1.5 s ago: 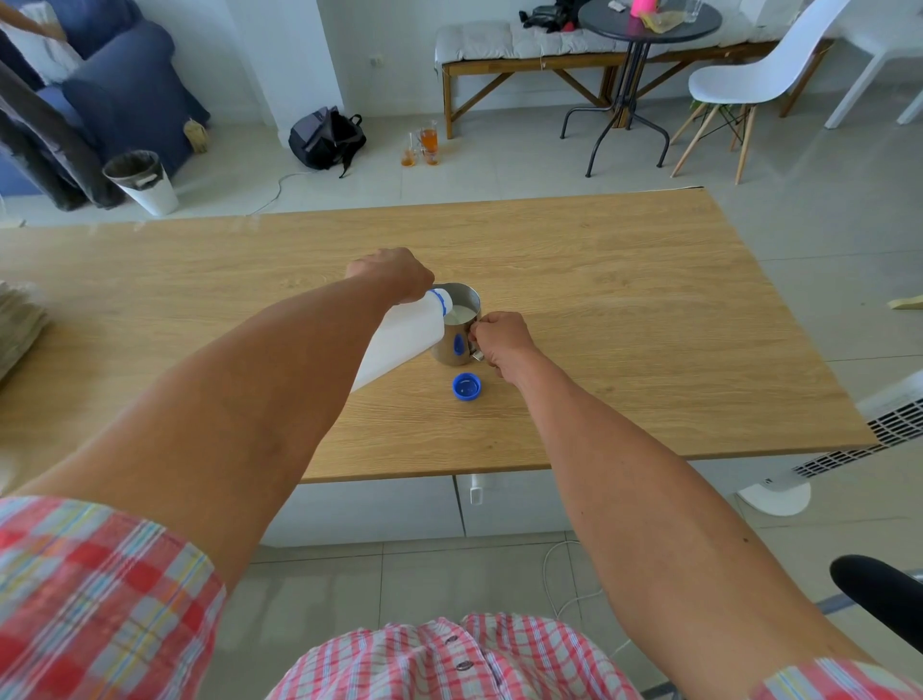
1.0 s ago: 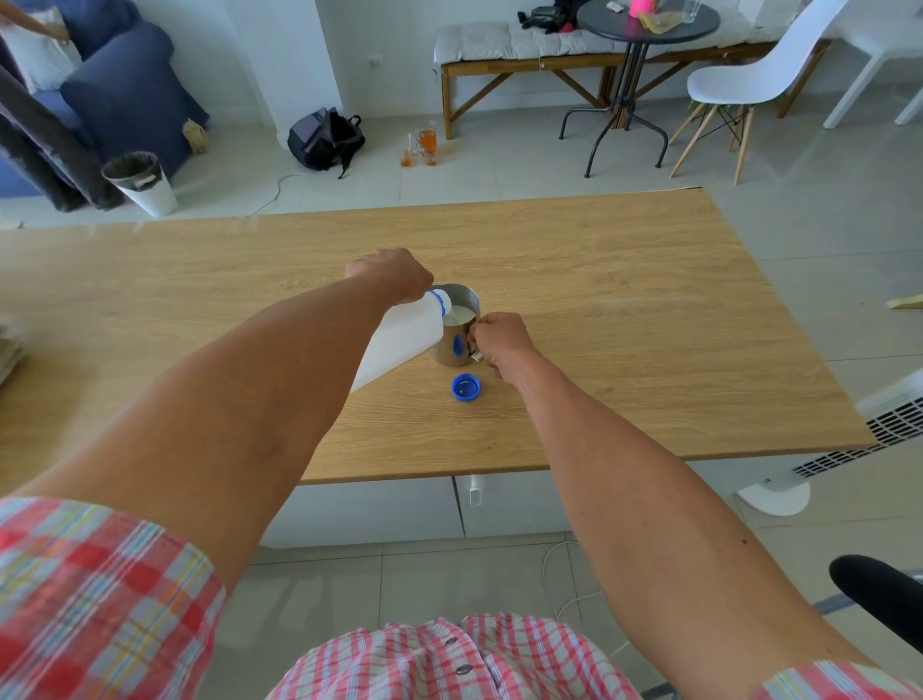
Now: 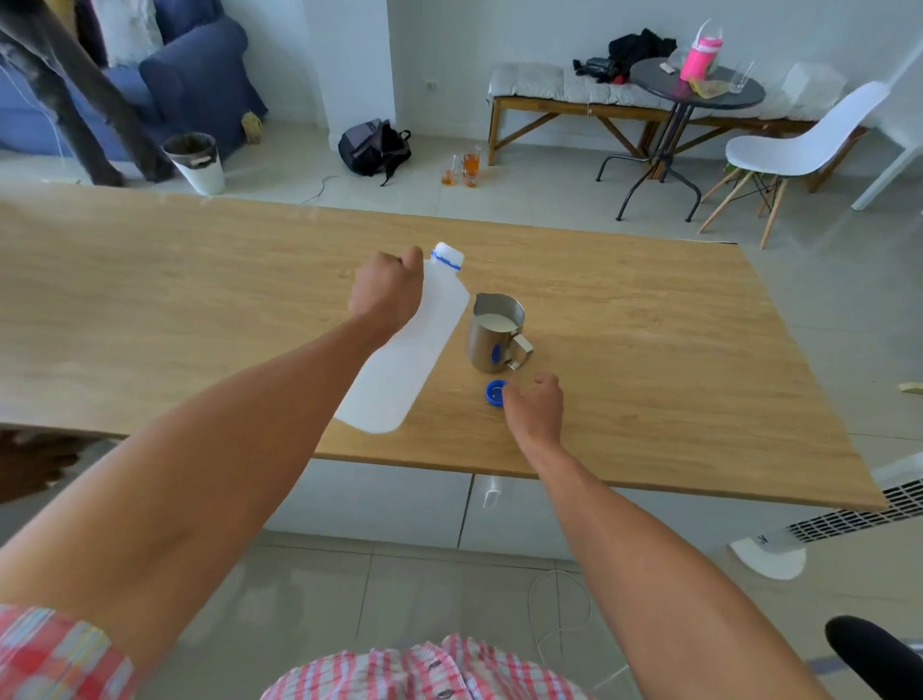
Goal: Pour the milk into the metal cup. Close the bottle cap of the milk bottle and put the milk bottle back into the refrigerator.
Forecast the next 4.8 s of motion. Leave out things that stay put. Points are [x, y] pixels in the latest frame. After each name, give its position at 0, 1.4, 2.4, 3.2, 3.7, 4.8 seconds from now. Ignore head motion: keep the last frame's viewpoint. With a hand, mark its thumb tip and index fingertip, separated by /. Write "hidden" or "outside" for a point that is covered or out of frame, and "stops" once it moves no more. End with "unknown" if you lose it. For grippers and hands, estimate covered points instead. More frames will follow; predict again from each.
white plastic milk bottle: [405, 346] [410, 343] [409, 343] [409, 349] [413, 343] [372, 356]
blue bottle cap: [496, 393] [409, 268] [401, 266] [392, 264] [411, 276] [350, 274]
left hand: [407, 256]/[397, 286] [364, 316]/[365, 336] [361, 313]/[383, 335] [351, 315]/[376, 338] [358, 316]/[384, 337] [309, 338]/[319, 375]
right hand: [511, 389]/[532, 379] [420, 289]/[405, 261] [373, 269]/[431, 265] [375, 253]/[419, 274] [449, 244]/[458, 285] [403, 345]/[381, 371]

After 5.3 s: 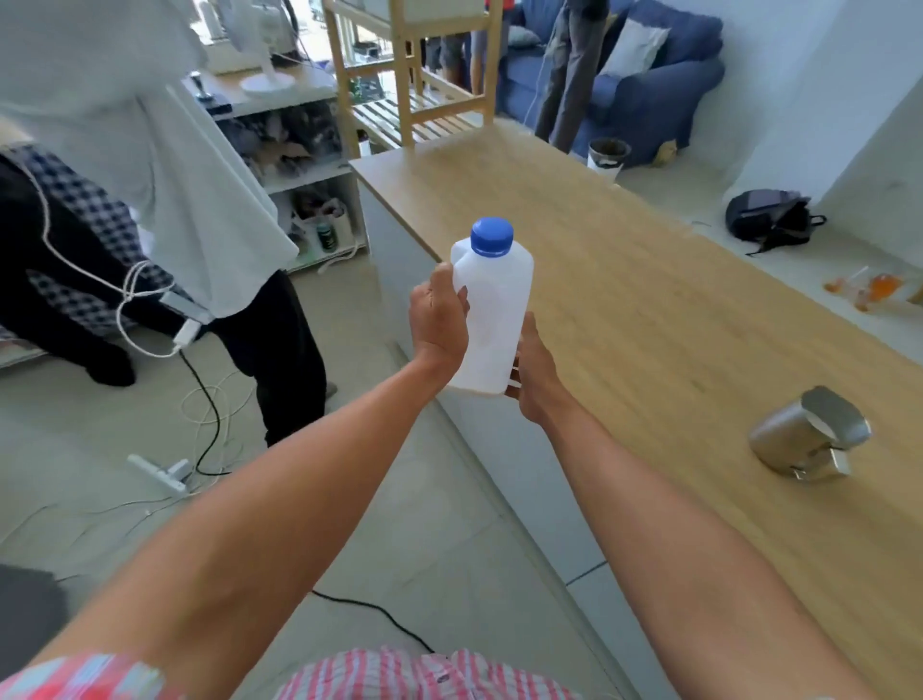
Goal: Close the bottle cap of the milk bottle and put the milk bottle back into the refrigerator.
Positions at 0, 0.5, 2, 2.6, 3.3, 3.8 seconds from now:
white plastic milk bottle: [489, 310] [167, 340] outside hidden hidden outside
blue bottle cap: [492, 235] [119, 247] hidden hidden hidden hidden
left hand: [451, 270]/[455, 304] [75, 308]/[77, 340] unknown
right hand: [518, 311]/[488, 334] [224, 320]/[211, 366] outside unknown

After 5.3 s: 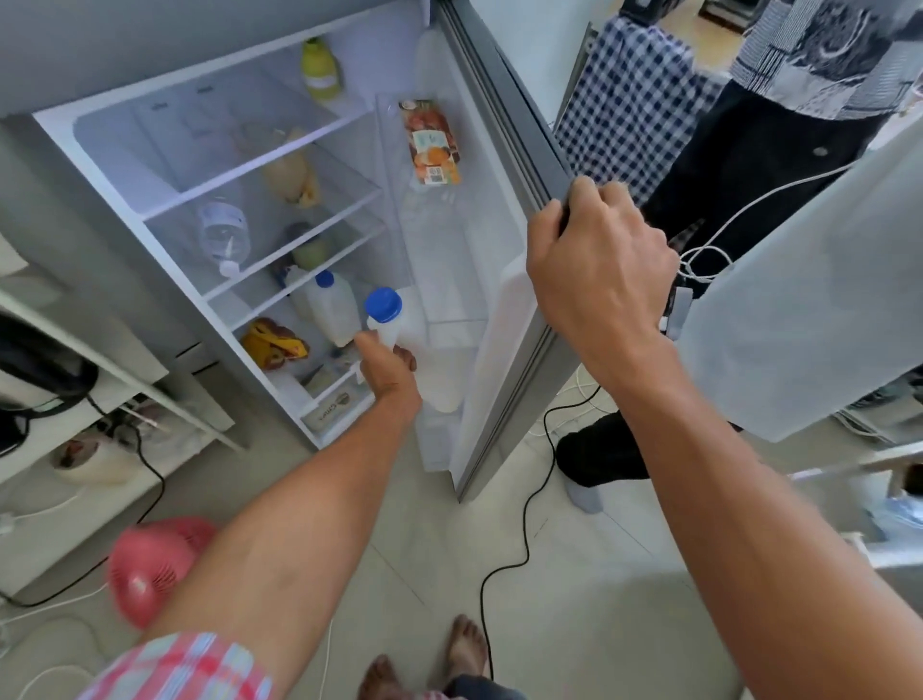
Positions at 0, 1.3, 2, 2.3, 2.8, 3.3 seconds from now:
grey lower refrigerator door: [498, 289] [426, 330] [360, 299] [353, 294] [347, 282] [347, 279]
left hand: [376, 332]/[389, 347] [285, 268]/[316, 292] [182, 231]/[131, 170] [215, 230]/[141, 169] [169, 193]/[90, 131] [175, 190]/[89, 127]
right hand: [571, 194]/[585, 213] [367, 211]/[402, 243] [266, 164]/[297, 114] [272, 175]/[268, 105] [268, 172]/[236, 88] [253, 158]/[230, 77]

